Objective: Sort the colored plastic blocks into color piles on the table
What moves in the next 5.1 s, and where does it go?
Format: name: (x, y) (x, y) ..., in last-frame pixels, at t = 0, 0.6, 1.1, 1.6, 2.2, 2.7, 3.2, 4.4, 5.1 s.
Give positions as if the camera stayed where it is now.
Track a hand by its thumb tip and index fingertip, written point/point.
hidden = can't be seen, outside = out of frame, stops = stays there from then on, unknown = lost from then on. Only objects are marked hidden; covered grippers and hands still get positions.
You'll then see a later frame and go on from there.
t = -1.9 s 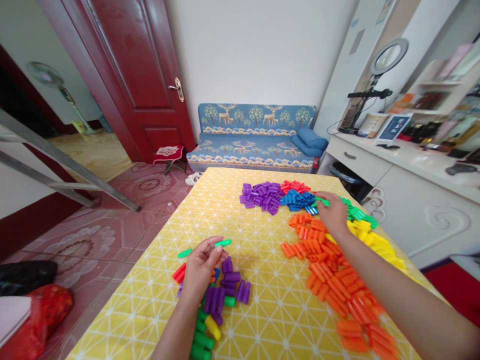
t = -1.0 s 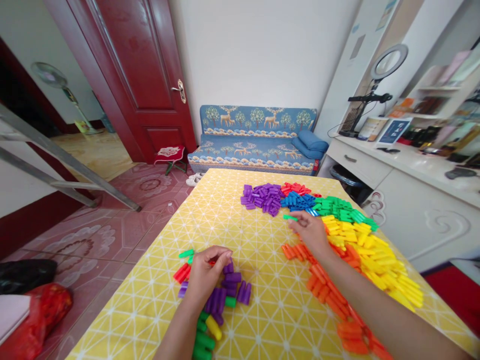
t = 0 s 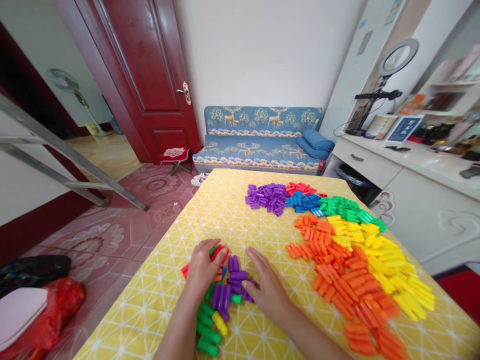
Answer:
green plastic block: (214, 249) (227, 250) (245, 267) (256, 260) (339, 201) (327, 200) hidden hidden hidden
green plastic block: (212, 252) (221, 251) (235, 261) (231, 254) (233, 253) (237, 249) (246, 258) (338, 200) hidden
left hand: (223, 248)/(221, 240) (226, 250)/(229, 239) (246, 266)/(247, 247) (238, 254)/(241, 244) (237, 254)/(241, 244) (236, 255)/(239, 243) (244, 262)/(246, 261) (242, 259)/(245, 264) (229, 248)/(231, 248)
right hand: (250, 282)/(247, 251) (247, 277)/(240, 268) (247, 273)/(244, 265) (260, 262)/(257, 257) (338, 204)/(339, 200) (323, 205)/(320, 197) (252, 268)/(251, 263) (336, 201)/(339, 197) (243, 346)/(234, 294)

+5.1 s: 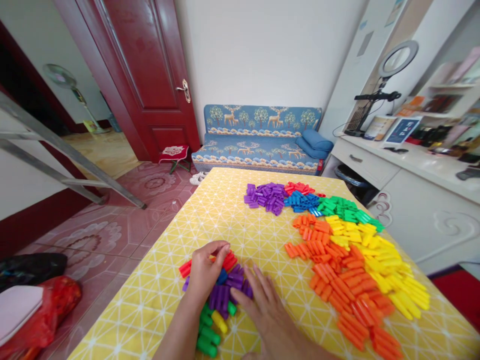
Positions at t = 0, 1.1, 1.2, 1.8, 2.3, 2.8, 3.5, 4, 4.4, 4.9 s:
red plastic block: hidden (238, 240) (239, 241) (241, 246) (248, 260) (230, 246) (250, 263) (255, 262) (298, 202) (313, 192)
red plastic block: hidden hidden hidden (225, 246) (232, 250) (221, 242) (236, 253) (229, 246) stops
orange plastic block: hidden (229, 243) (230, 244) (240, 279) stops
yellow plastic block: (220, 322) (239, 304) (235, 306) (234, 313) (234, 313) (234, 313) (234, 313) (234, 313) hidden hidden
green multi-tube block: (208, 340) (229, 284) (221, 292) (219, 298) stops
left hand: (228, 247)/(230, 247) (220, 252)/(227, 236) (218, 254)/(228, 236) (228, 248)/(231, 241) (236, 253)/(235, 246) (221, 241)/(216, 236) (238, 254)/(235, 250) (232, 248)/(231, 242) stops
right hand: (240, 344)/(232, 293) (240, 290)/(236, 271) (237, 297)/(232, 280) (255, 268)/(259, 249) (254, 262)/(252, 258) (250, 269)/(243, 267) (246, 269)/(247, 262) (254, 267)/(251, 259) (297, 202)/(298, 198) (315, 191)/(315, 189)

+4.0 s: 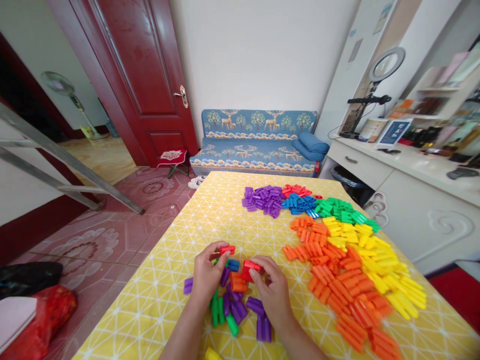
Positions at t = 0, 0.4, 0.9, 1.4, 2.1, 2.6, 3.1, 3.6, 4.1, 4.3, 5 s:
red plastic block: (253, 266) (295, 205) (310, 194) (306, 193) hidden hidden hidden hidden hidden hidden hidden
red plastic block: (227, 250) (228, 250) (229, 251) (229, 250) (239, 254) (301, 195) (304, 192) hidden hidden hidden hidden
red triple block: (247, 274) (247, 274) (247, 274) (247, 274) (247, 274) (247, 274) (247, 274) (247, 274) (247, 274) (247, 274) (253, 262)
orange plastic block: (239, 283) (239, 283) (239, 283) (239, 283) (239, 283) (239, 283) (239, 283) (239, 283) (239, 283) (239, 283) (236, 269)
green multi-tube block: (217, 308) (217, 308) (217, 308) (217, 308) (217, 308) (217, 308) (217, 308) (217, 308) (217, 308) (217, 308) (219, 292)
green plastic block: (233, 325) (233, 325) (233, 325) (233, 325) (233, 325) (233, 325) (233, 325) (233, 325) (233, 325) (233, 325) (231, 296)
left hand: (230, 252)/(229, 246) (231, 250)/(229, 245) (231, 251)/(231, 246) (231, 252)/(231, 246) (237, 258)/(234, 252) (232, 253)/(233, 253) (233, 254)/(234, 255) (233, 253)/(235, 254) (233, 253)/(234, 253) (230, 252)/(231, 251) (221, 247)/(222, 246)
right hand: (252, 270)/(249, 263) (293, 205)/(295, 200) (311, 193)/(312, 191) (302, 194)/(305, 188) (241, 257)/(239, 254) (300, 193)/(303, 192) (304, 191)/(305, 190) (311, 202)/(303, 197) (309, 201)/(300, 193) (305, 198)/(298, 190) (218, 312)/(221, 266)

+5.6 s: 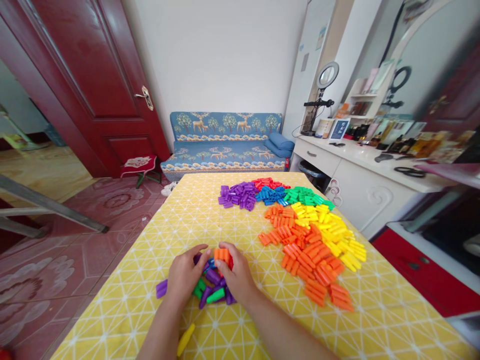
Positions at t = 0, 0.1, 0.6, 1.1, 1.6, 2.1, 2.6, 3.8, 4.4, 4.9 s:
red triple block: (229, 262) (227, 266) (222, 270) (222, 273) (222, 273) (224, 272) (221, 267) (276, 184) (270, 184) hidden
orange plastic block: (221, 255) (226, 251) (221, 254) (216, 258) (267, 237) stops
green multi-tube block: (199, 289) (199, 289) (199, 289) (199, 289) (199, 289) (199, 289) (199, 289) (199, 289) (199, 289) (187, 287)
left hand: (210, 251)/(208, 247) (210, 251)/(210, 250) (196, 242)/(202, 240) (200, 242)/(212, 242) (217, 251)/(219, 249) (213, 251)/(218, 248) (216, 256)/(221, 252) (215, 256)/(220, 253) (215, 253)/(219, 251) (196, 247)/(200, 241)
right hand: (220, 262)/(219, 245) (222, 256)/(225, 241) (221, 257)/(220, 243) (217, 261)/(214, 255) (281, 228)/(281, 231) (228, 264)/(229, 255) (223, 272)/(217, 261) (280, 181)/(280, 182) (244, 223)/(241, 217) (205, 303)/(204, 263)

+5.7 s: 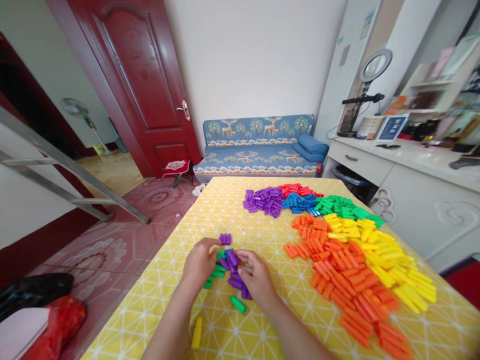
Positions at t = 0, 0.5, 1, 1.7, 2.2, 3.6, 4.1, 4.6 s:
purple triple block: (225, 239) (230, 232) (257, 217) (259, 219) (252, 192) hidden hidden hidden
purple plastic blocks: (231, 261) (228, 263) (228, 263) (229, 265) (229, 266) (227, 271) (226, 269) (239, 226)
left hand: (214, 251)/(222, 243) (229, 235)/(232, 234) (250, 208)/(245, 211) (258, 223)/(261, 219) (256, 196)/(255, 191) (226, 276)/(232, 263) (220, 277)/(238, 265) (241, 230)/(242, 221)
right hand: (239, 270)/(236, 254) (240, 271)/(233, 260) (241, 273)/(232, 261) (239, 274)/(231, 263) (242, 274)/(232, 262) (234, 270)/(230, 263) (236, 271)/(232, 259) (237, 270)/(233, 259)

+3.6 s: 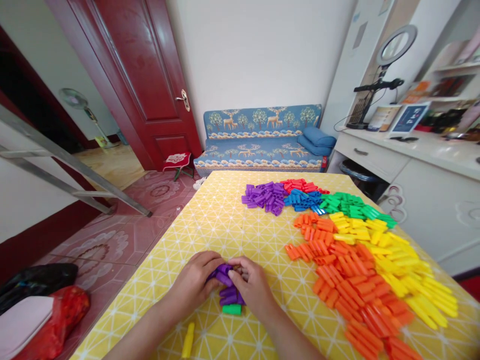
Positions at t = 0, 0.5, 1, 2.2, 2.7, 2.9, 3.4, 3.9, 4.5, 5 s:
red double block: (205, 260) (205, 260) (205, 260) (205, 260) (210, 259) (221, 255) stops
blue double block: (225, 255) (225, 255) (225, 255) (225, 255) (223, 266) (234, 264) (247, 254) (250, 250) (314, 194) (310, 209)
purple plastic blocks: (223, 273) (221, 272) (237, 225) hidden hidden hidden hidden hidden hidden hidden
green double block: (213, 258) (213, 258) (213, 258) (213, 258) (212, 269) (221, 267) (232, 248) (233, 238) stops
green multi-tube block: (203, 280) (203, 280) (203, 280) (203, 280) (209, 285) (217, 280) (218, 286) stops
left hand: (221, 278)/(228, 264) (214, 280)/(234, 268) (239, 229)/(240, 219) (222, 229)/(224, 222) (214, 298)/(214, 260) (228, 279)/(230, 256) (234, 245)/(235, 242) (238, 238)/(237, 239) stops
right hand: (230, 272)/(226, 265) (232, 273)/(228, 261) (233, 272)/(229, 259) (234, 272)/(228, 262) (231, 283)/(221, 255) (238, 269)/(230, 259) (253, 253)/(252, 253) (256, 250)/(256, 246) (318, 199)/(316, 194) (316, 212)/(310, 210)

